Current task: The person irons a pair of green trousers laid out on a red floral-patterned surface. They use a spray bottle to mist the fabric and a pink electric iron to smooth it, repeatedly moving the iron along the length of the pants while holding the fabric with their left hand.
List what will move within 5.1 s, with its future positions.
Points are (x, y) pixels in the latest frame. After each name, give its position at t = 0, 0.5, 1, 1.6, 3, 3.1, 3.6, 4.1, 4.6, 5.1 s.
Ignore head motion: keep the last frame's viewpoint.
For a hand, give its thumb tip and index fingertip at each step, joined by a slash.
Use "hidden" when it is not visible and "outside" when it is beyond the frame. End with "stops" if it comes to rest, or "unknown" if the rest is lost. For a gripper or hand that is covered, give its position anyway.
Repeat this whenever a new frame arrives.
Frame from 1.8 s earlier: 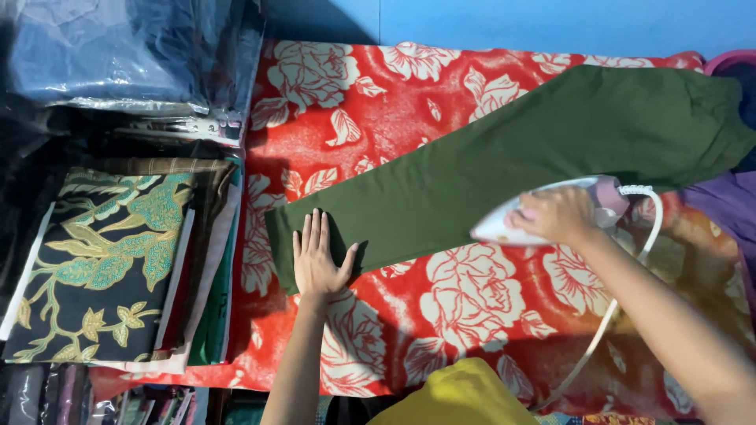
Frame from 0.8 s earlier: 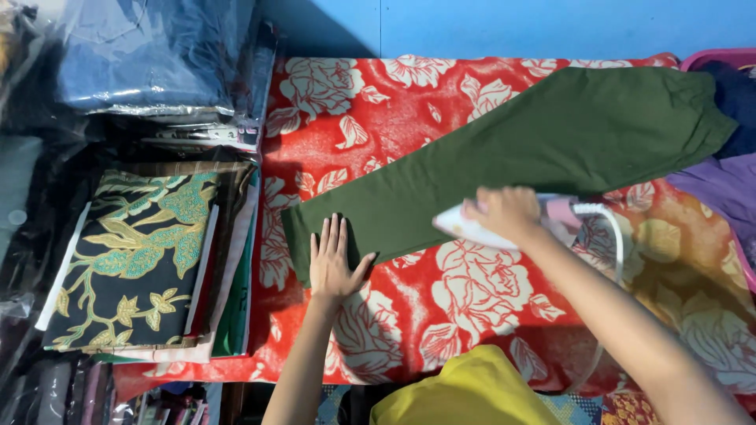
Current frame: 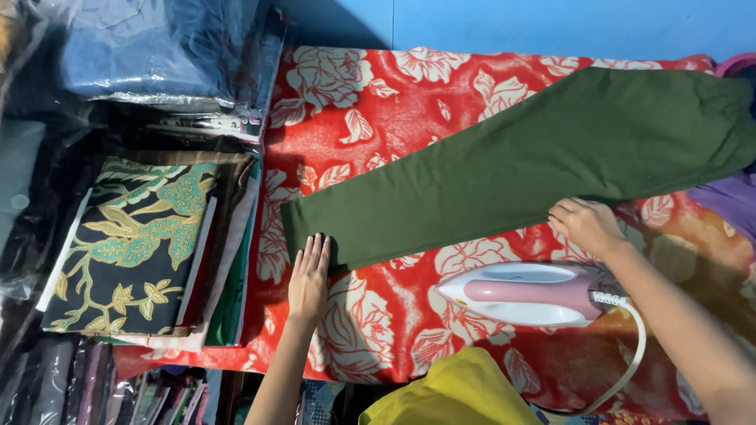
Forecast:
pink and white electric iron: (522, 294) (522, 294) (525, 297) (445, 178) (400, 184) (397, 176) (385, 188) (390, 188) (478, 172) (461, 174)
left hand: (320, 270)/(327, 239) (321, 275)/(326, 246) (345, 241)/(328, 213) (346, 231)/(316, 201) (312, 225)/(304, 203) (312, 233)/(305, 204) (310, 244)/(303, 211) stops
right hand: (550, 218)/(554, 215) (558, 217)/(558, 221) (496, 308)/(503, 284) (401, 184)/(422, 171) (355, 196)/(376, 180) (349, 171)/(372, 161) (338, 196)/(364, 185) (344, 194)/(367, 183) (437, 177)/(462, 168) (417, 159)/(445, 159)

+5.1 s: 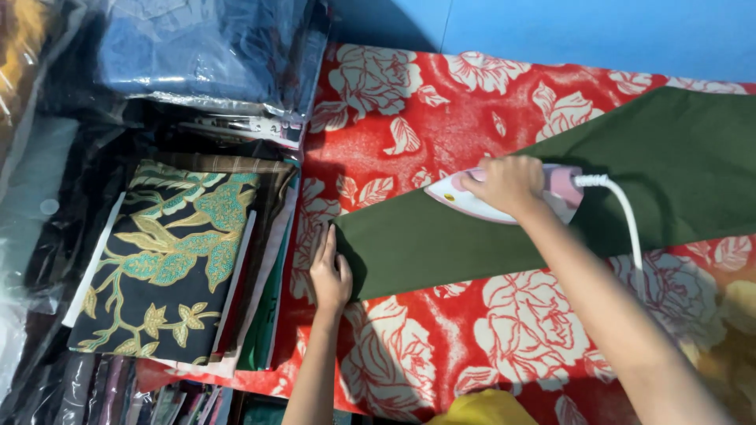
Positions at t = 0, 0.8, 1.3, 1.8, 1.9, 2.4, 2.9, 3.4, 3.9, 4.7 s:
pink and white electric iron: (506, 194) (428, 213) (434, 241) (484, 240) (529, 237) (626, 290) (626, 355) (626, 354) (569, 273) (420, 212)
dark green trousers: (600, 190) (600, 190) (600, 190) (600, 190) (600, 190) (578, 195) (594, 207) (487, 236) (494, 212) (494, 212)
left hand: (338, 257)/(333, 224) (334, 257)/(332, 224) (332, 257)/(331, 224) (336, 251)/(322, 227) (340, 242)/(308, 232) (329, 242)/(322, 253) (332, 238)/(322, 235) (197, 248)/(189, 264) (399, 285)/(364, 251) (411, 278)/(364, 254)
right hand: (460, 177)/(490, 177) (379, 230)/(405, 212) (392, 271)/(409, 248) (436, 250)/(460, 235) (478, 239)/(501, 225) (582, 270)/(609, 258) (573, 337)/(604, 337) (577, 335)/(609, 338) (532, 251)/(575, 269) (371, 211)/(406, 200)

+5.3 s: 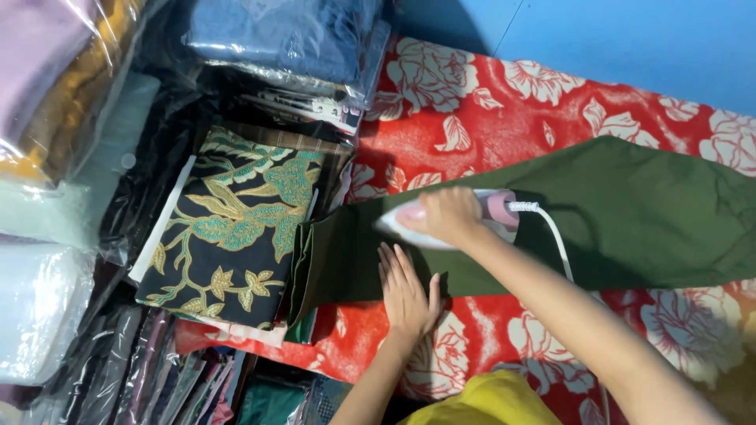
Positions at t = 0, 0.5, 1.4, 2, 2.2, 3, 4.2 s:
pink and white electric iron: (449, 218) (477, 218) (516, 278) (543, 211) (537, 196) (532, 204) (471, 206)
left hand: (441, 277)/(396, 248) (430, 277)/(396, 248) (424, 251)/(411, 219) (500, 283)/(454, 227) (500, 284)/(453, 228) (428, 236)/(391, 199) (403, 227)/(382, 201)
right hand: (399, 222)/(430, 211) (434, 197)/(464, 196) (470, 290)/(496, 272) (498, 210)/(530, 198) (494, 189)/(526, 180) (486, 190)/(522, 187) (419, 213)/(446, 195)

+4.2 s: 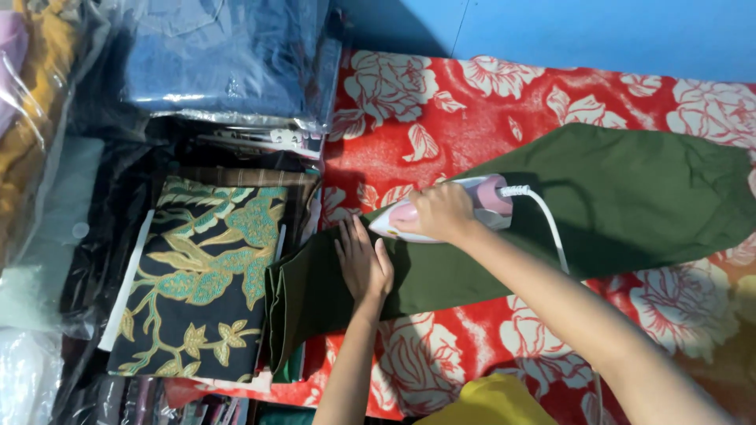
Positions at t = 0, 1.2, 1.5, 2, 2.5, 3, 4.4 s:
pink and white electric iron: (444, 211) (522, 199) (505, 200) (489, 213) (513, 249) (522, 281) (515, 277)
left hand: (380, 241)/(356, 217) (383, 239)/(365, 218) (382, 239)/(364, 217) (380, 236)/(363, 216) (379, 236)/(363, 215) (396, 248)/(368, 221) (407, 283)/(382, 253)
right hand: (393, 226)/(418, 203) (478, 202)/(507, 185) (459, 209)/(490, 192) (439, 217)/(472, 201) (464, 258)/(490, 238) (476, 304)/(499, 280) (469, 273)/(477, 254)

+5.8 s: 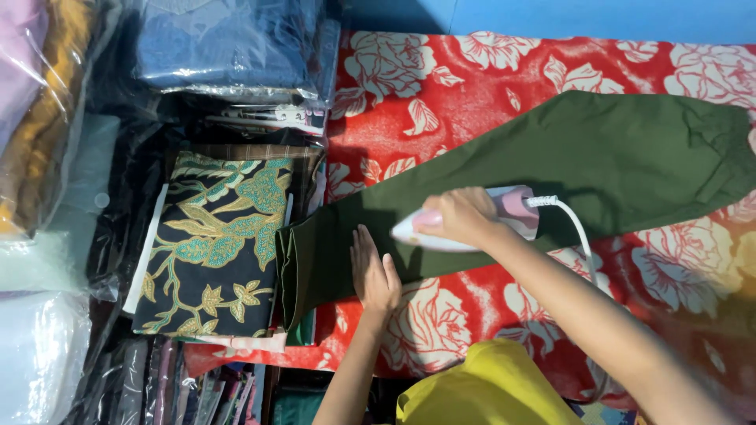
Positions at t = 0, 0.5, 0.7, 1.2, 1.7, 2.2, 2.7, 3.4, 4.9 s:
pink and white electric iron: (467, 221) (510, 247) (552, 230) (591, 229) (554, 188) (538, 155) (527, 161) (522, 163) (582, 221)
left hand: (387, 259)/(365, 230) (407, 249)/(385, 223) (450, 248)/(425, 216) (452, 256)/(421, 220) (459, 255)/(417, 217) (454, 212)/(419, 180) (448, 203)/(418, 173) (446, 201)/(418, 173) (441, 202)/(415, 174)
right hand: (418, 231)/(428, 212) (465, 266)/(468, 243) (513, 236)/(515, 215) (550, 215)/(559, 197) (514, 181)/(520, 159) (492, 144)/(502, 130) (482, 172)/(483, 156) (479, 148)/(492, 136) (532, 205)/(542, 200)

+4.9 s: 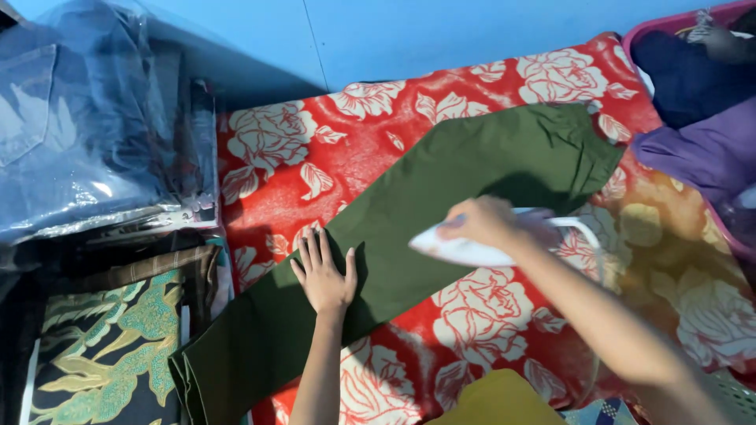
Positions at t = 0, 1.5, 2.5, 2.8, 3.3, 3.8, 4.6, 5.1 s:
pink and white electric iron: (487, 237) (454, 185) (486, 178) (483, 175) (474, 180) (466, 184) (473, 194) (465, 194)
right hand: (437, 235)/(449, 223) (411, 174)/(428, 162) (461, 154)/(473, 141) (443, 149)/(463, 143) (434, 170)/(446, 155) (425, 171)/(438, 156) (432, 181)/(446, 162) (427, 179)/(430, 162)

